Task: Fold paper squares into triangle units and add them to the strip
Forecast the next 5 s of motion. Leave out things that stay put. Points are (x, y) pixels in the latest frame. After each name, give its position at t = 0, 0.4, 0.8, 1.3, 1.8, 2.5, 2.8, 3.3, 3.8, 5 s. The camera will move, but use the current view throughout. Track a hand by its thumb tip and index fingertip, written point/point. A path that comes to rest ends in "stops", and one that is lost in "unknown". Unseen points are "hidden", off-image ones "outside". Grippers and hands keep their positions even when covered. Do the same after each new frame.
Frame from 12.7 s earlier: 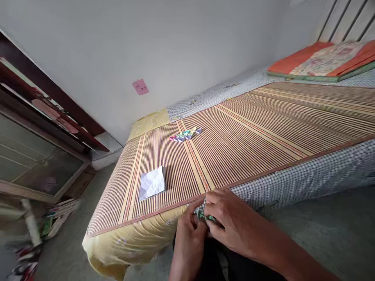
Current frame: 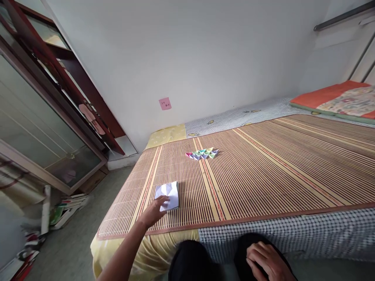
lavender paper square: (167, 195) (167, 195) (167, 194) (166, 192) (166, 193) (166, 192) (167, 193) (199, 178) (202, 167) (193, 168)
pink paper square: hidden hidden hidden hidden hidden (169, 202) (168, 204) (170, 192) (165, 191) (165, 191)
right hand: (250, 260)/(244, 253) (249, 259)/(246, 256) (249, 259)/(248, 260) (236, 262)/(232, 271) (188, 243)/(185, 252) (172, 197)/(175, 198) (176, 193)/(179, 196) (206, 166)/(208, 170) (212, 157)/(211, 163) (204, 166)/(203, 170)

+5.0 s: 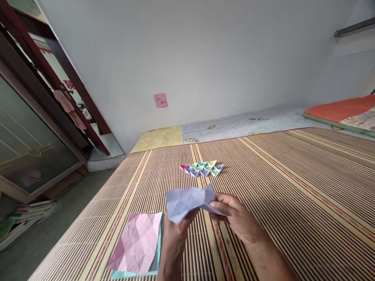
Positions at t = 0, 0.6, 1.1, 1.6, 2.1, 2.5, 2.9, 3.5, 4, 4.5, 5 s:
lavender paper square: (190, 201) (199, 196) (192, 200) (196, 194) (195, 196) (195, 197) (205, 204) (212, 211) (212, 203) (220, 210) (218, 214)
right hand: (208, 201)/(206, 204) (207, 199)/(205, 198) (222, 206)/(207, 194) (212, 197)/(214, 205) (211, 197)/(214, 203) (210, 199)/(209, 197) (214, 201)/(217, 209) (225, 198)/(218, 192) (215, 200)/(219, 211) (218, 212)/(226, 217) (235, 186)/(231, 191)

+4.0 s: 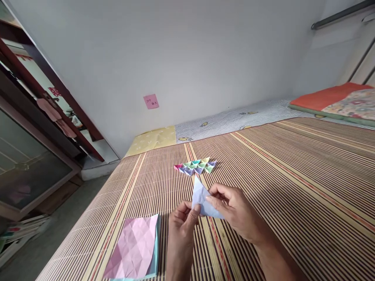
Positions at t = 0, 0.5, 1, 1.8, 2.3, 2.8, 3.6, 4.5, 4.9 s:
lavender paper square: (203, 201) (211, 206) (210, 210) (206, 215) (208, 216) (212, 216) (203, 210) (203, 203) (205, 207)
left hand: (201, 203)/(201, 213) (216, 209)/(215, 212) (208, 207)/(209, 213) (201, 209)/(201, 206) (203, 209)/(205, 210) (205, 210)/(207, 216) (200, 202)/(195, 192) (195, 206)/(190, 187) (202, 203)/(205, 211)
right hand: (205, 197)/(210, 207) (210, 208)/(217, 213) (223, 181)/(220, 186) (209, 211)/(207, 211) (207, 212)/(205, 214) (209, 212)/(209, 214) (210, 198)/(203, 201) (207, 193)/(209, 198) (204, 198)/(205, 200)

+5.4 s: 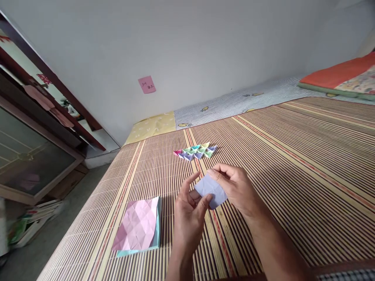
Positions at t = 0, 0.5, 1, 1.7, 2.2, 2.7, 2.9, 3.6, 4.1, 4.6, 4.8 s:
lavender paper square: (211, 191) (206, 195) (194, 193) (193, 193) (191, 194) (195, 193) (197, 194) (198, 198) (201, 200) (204, 202) (205, 202)
left hand: (213, 192)/(199, 172) (196, 190)/(204, 185) (179, 179)/(194, 181) (182, 180)/(196, 184) (182, 179)/(194, 184) (196, 186)/(199, 192) (198, 187)/(198, 192) (197, 187)/(198, 196) (199, 188)/(201, 200) (206, 192)/(204, 202) (205, 193)/(204, 202)
right hand: (207, 170)/(213, 182) (204, 172)/(203, 183) (201, 198)/(193, 193) (201, 197)/(197, 197) (203, 199)/(194, 198) (202, 182)/(204, 190) (202, 181)/(204, 190) (200, 183)/(205, 192) (204, 187)/(209, 192) (205, 187)/(213, 192) (202, 190)/(206, 191)

